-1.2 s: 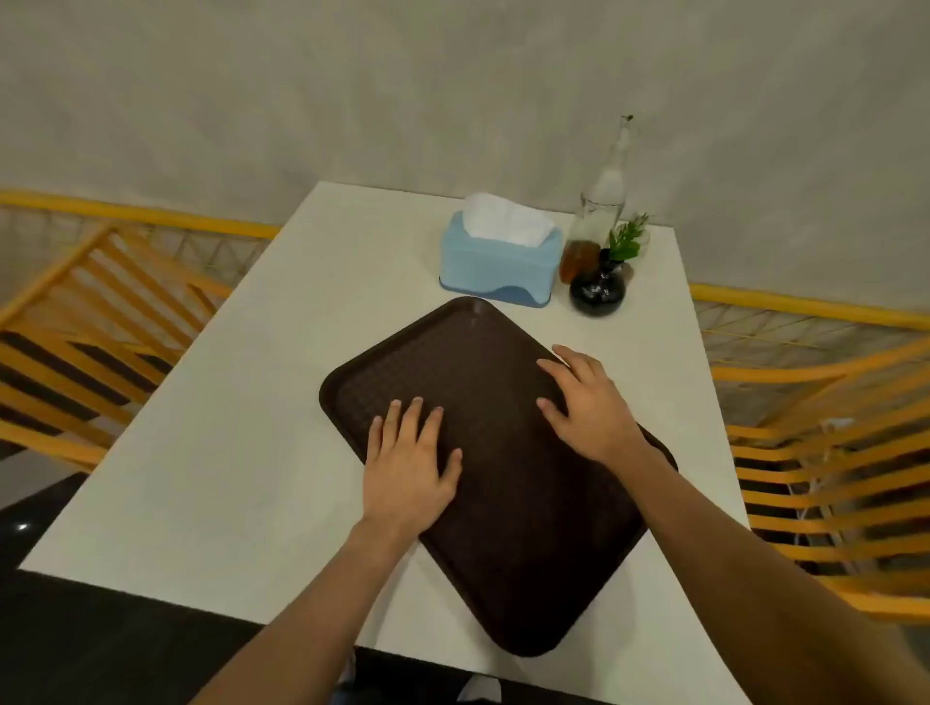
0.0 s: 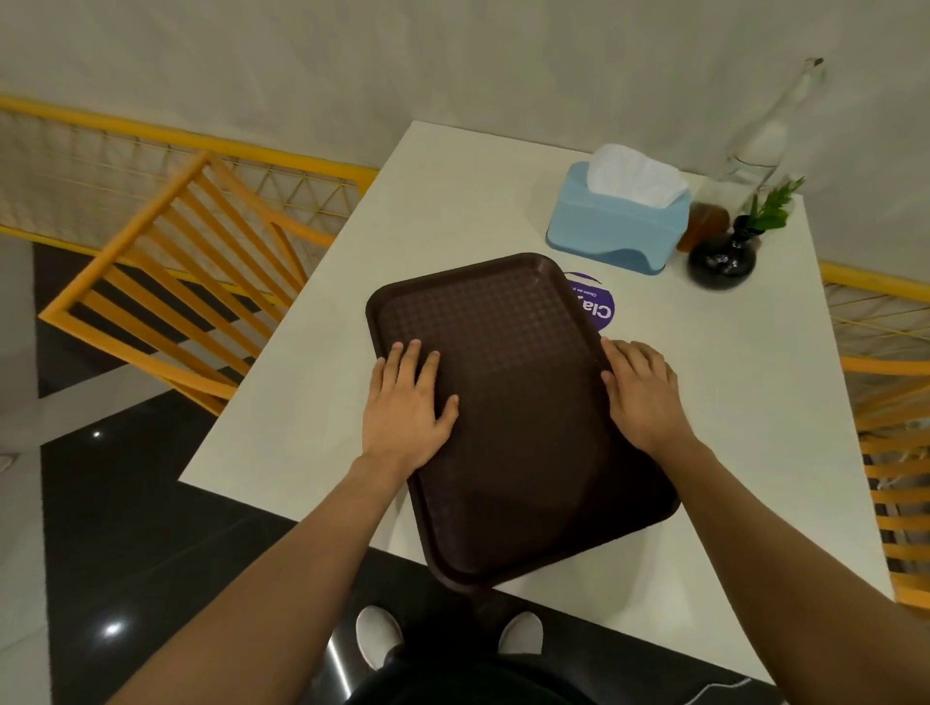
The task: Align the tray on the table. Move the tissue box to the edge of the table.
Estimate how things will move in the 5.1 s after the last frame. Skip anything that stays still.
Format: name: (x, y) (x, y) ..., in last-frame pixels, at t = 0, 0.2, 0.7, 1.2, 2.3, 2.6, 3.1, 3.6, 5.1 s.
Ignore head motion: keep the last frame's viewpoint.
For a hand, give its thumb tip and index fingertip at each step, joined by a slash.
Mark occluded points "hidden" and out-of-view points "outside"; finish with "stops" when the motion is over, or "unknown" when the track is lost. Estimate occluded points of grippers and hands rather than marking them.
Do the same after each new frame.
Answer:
dark brown plastic tray: (509, 407) (486, 396) (442, 372) (418, 329) (415, 328) (414, 331) (413, 333) (411, 315) (411, 315)
left hand: (456, 393)/(431, 354) (426, 394)/(388, 349) (353, 359)/(334, 324) (319, 303)/(318, 279) (320, 302)/(324, 272) (319, 307)/(324, 276) (322, 302)/(323, 272) (312, 251)/(320, 234) (584, 225)/(568, 200)
right hand: (606, 372)/(610, 342) (582, 373)/(593, 345) (536, 369)/(555, 342) (497, 340)/(524, 314) (489, 350)/(524, 325) (489, 345)/(524, 326) (487, 345)/(526, 328) (514, 332)/(557, 324) (644, 256)/(673, 230)

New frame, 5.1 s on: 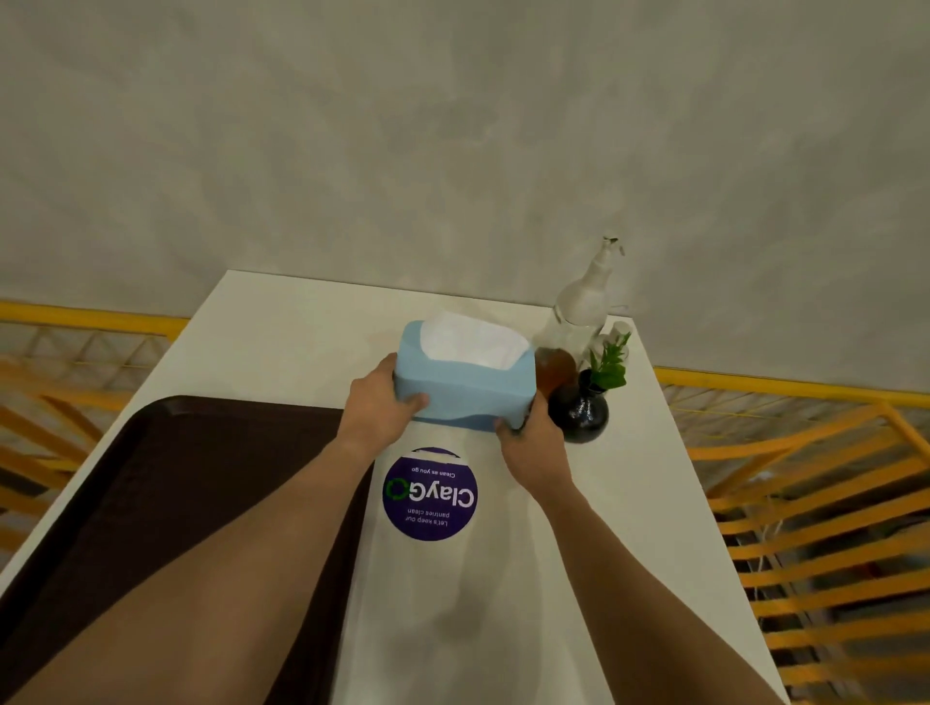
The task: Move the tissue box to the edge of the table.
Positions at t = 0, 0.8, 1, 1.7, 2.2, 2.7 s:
light blue tissue box: (466, 375) (340, 317) (283, 308) (230, 317) (255, 288) (266, 274)
left hand: (426, 398)/(406, 366) (284, 336)/(267, 293) (222, 327)/(206, 286) (172, 329)/(168, 300) (215, 319)/(192, 275) (223, 307)/(212, 288)
right hand: (498, 421)/(523, 387) (383, 359)/(412, 335) (329, 350)/(358, 324) (274, 350)/(303, 329) (288, 319)/(320, 302) (289, 307)/(319, 293)

